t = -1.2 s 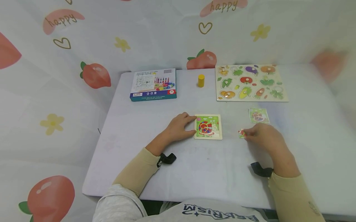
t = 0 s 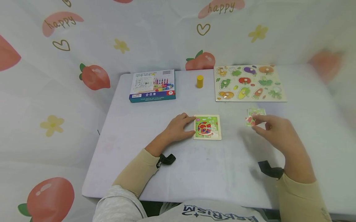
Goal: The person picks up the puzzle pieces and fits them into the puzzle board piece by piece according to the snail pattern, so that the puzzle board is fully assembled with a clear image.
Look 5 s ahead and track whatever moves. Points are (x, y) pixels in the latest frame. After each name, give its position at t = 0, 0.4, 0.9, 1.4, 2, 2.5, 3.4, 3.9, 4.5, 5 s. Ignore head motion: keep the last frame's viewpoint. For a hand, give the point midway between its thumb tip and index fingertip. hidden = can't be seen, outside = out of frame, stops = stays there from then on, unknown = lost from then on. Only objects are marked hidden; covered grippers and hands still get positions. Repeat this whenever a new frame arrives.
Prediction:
small red and green jigsaw piece: (250, 121) (245, 117) (230, 120) (220, 126) (215, 132) stops
right hand: (253, 125) (248, 121) (233, 122) (221, 128) (216, 132) (216, 135) (215, 137) (218, 132) (247, 95) unknown

